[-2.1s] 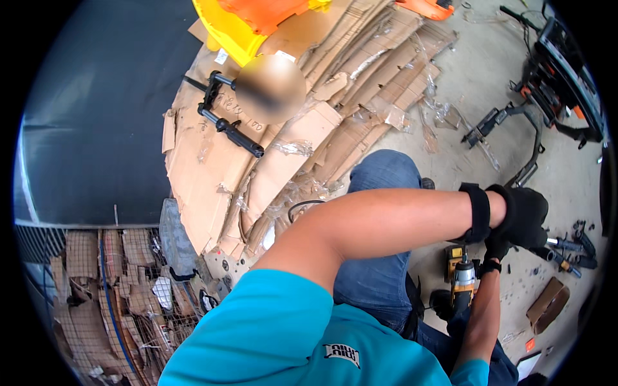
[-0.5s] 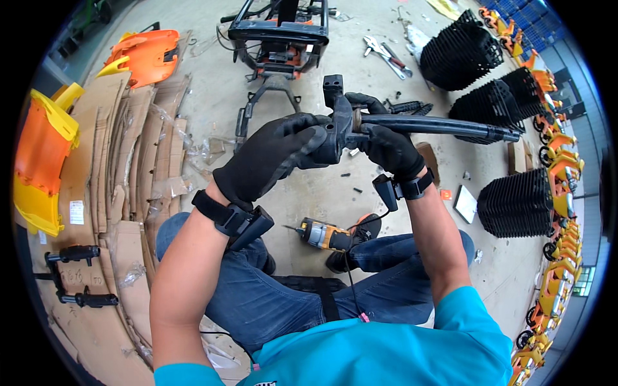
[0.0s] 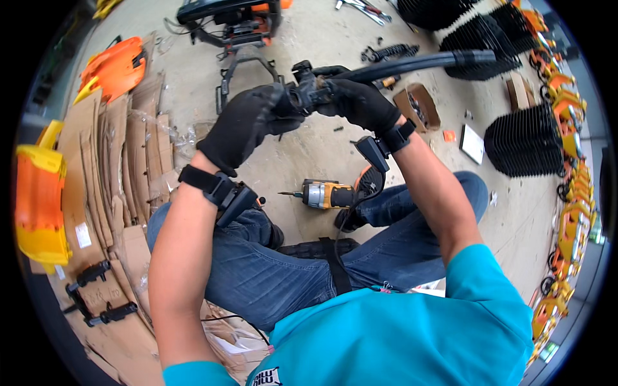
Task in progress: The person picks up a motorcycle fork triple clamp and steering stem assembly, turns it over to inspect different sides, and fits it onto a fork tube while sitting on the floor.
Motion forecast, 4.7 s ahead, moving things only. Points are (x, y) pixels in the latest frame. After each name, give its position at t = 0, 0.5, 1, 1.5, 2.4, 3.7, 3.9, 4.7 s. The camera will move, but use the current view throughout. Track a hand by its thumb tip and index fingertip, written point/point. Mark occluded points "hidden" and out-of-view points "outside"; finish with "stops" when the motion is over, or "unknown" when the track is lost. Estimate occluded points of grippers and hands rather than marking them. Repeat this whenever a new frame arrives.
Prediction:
black triple clamp with steering stem: (326, 89) (356, 100) (350, 105) (356, 102) (358, 104) (397, 108) (401, 109) (374, 129)
left hand: (275, 87)/(297, 95) (294, 78)/(318, 96) (281, 84)/(308, 96) (300, 104)/(314, 102) (312, 125)/(316, 108) (322, 112)/(329, 81) (323, 111)/(329, 80) (318, 153)/(324, 114)
right hand: (332, 82)/(316, 78) (369, 94)/(346, 98) (362, 100)/(339, 101) (365, 107)/(349, 99) (360, 111)/(353, 99) (428, 90)/(362, 102) (432, 89)/(365, 99) (401, 105)/(346, 126)

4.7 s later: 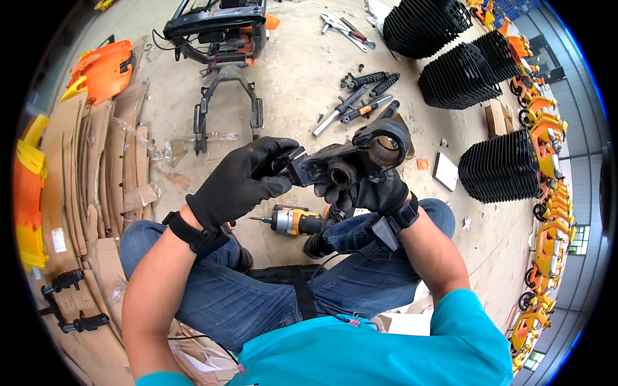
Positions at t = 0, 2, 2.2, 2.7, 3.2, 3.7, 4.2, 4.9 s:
black triple clamp with steering stem: (343, 164) (292, 129) (293, 130) (290, 120) (296, 115) (307, 95) (305, 104) (308, 104)
left hand: (285, 187)/(294, 146) (274, 201)/(282, 177) (275, 204)/(285, 175) (270, 192)/(287, 166) (255, 198)/(281, 169) (241, 187)/(264, 157) (276, 236)/(280, 199) (270, 231)/(267, 220)
right hand: (371, 140)/(316, 159) (291, 137)/(295, 133) (292, 139)/(300, 128) (286, 129)/(293, 121) (294, 124)/(301, 125) (302, 103)/(308, 111) (307, 103)/(320, 110) (298, 239)/(283, 205)

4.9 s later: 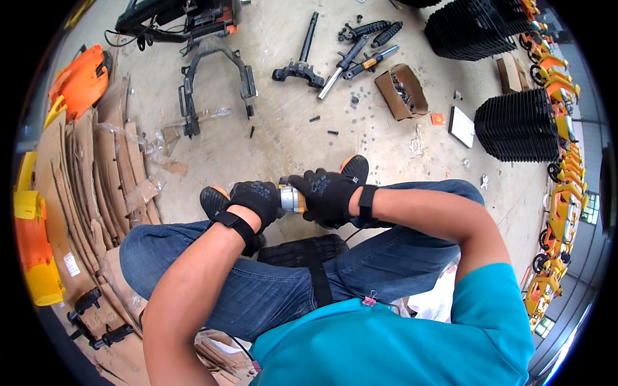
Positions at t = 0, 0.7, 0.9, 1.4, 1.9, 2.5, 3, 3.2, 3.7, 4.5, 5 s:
black triple clamp with steering stem: (301, 66) (301, 66) (301, 66) (301, 66) (301, 66) (302, 65) (302, 64) (303, 63) (309, 82) (339, 61) (321, 53)
yellow cordless impact driver: (297, 198) (367, 117) (388, 113) (396, 114) (397, 114) (402, 112) stops
left hand: (276, 212)/(271, 199) (272, 184)/(261, 165) (271, 186)/(261, 164) (274, 192)/(263, 173) (268, 189)/(259, 169) (258, 182)/(250, 143) (242, 198)/(234, 172) (245, 200)/(238, 172) (247, 195)/(240, 161) (284, 160)/(294, 119) (330, 227)/(331, 173)
right hand: (308, 216)/(287, 180) (375, 132)/(380, 110) (391, 123)/(394, 105) (402, 121)/(412, 101) (397, 105)/(414, 82) (308, 72)/(325, 74) (292, 65)/(314, 72) (292, 66)/(313, 72) (300, 81)/(320, 85) (331, 69)/(339, 59) (327, 78)/(332, 76)

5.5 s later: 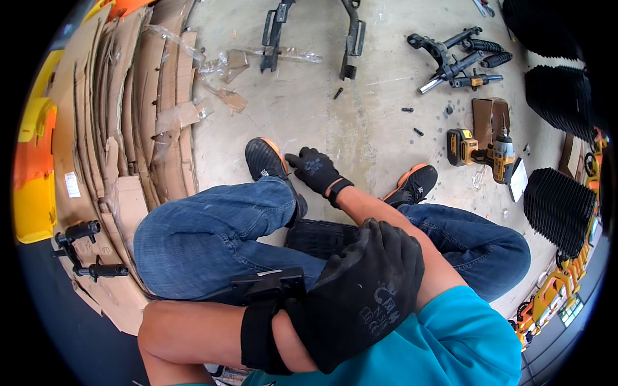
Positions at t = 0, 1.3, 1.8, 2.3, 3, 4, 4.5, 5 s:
left hand: (392, 268)/(391, 243) (370, 232)/(391, 203) (374, 222)/(399, 194) (368, 225)/(394, 196) (372, 222)/(394, 197) (357, 222)/(374, 184) (343, 203)/(359, 168) (342, 194)/(355, 162)
right hand: (299, 169)/(292, 158) (441, 109)/(446, 111) (440, 109)/(446, 110) (410, 121)/(413, 116) (327, 100)/(328, 97) (381, 101)/(385, 98) (419, 106)/(421, 102) (424, 105)/(425, 101)

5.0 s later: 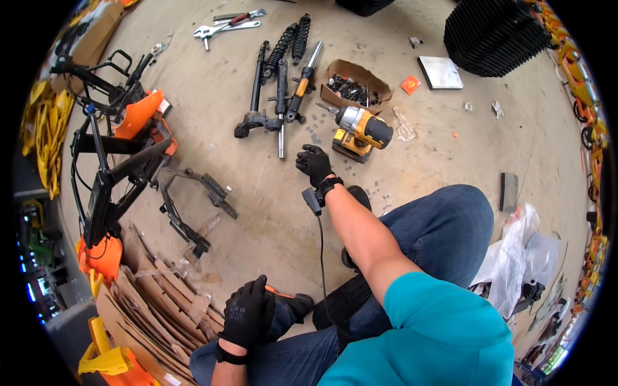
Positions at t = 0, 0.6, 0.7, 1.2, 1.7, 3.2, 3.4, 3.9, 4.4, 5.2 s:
left hand: (272, 302)/(263, 279) (274, 304)/(264, 281) (273, 305)/(263, 281) (254, 327)/(234, 297) (242, 328)/(225, 301) (239, 301)/(221, 282) (212, 316)/(190, 296) (97, 317)/(97, 303) (116, 261)/(118, 255) (124, 243)/(129, 236)
right hand: (302, 152)/(302, 145) (309, 145)/(316, 136) (312, 150)/(316, 143) (293, 129)/(298, 118) (269, 122)/(281, 112) (235, 248)/(235, 226) (254, 304)/(245, 282) (257, 315)/(242, 300) (262, 313)/(250, 299) (259, 309)/(245, 296)

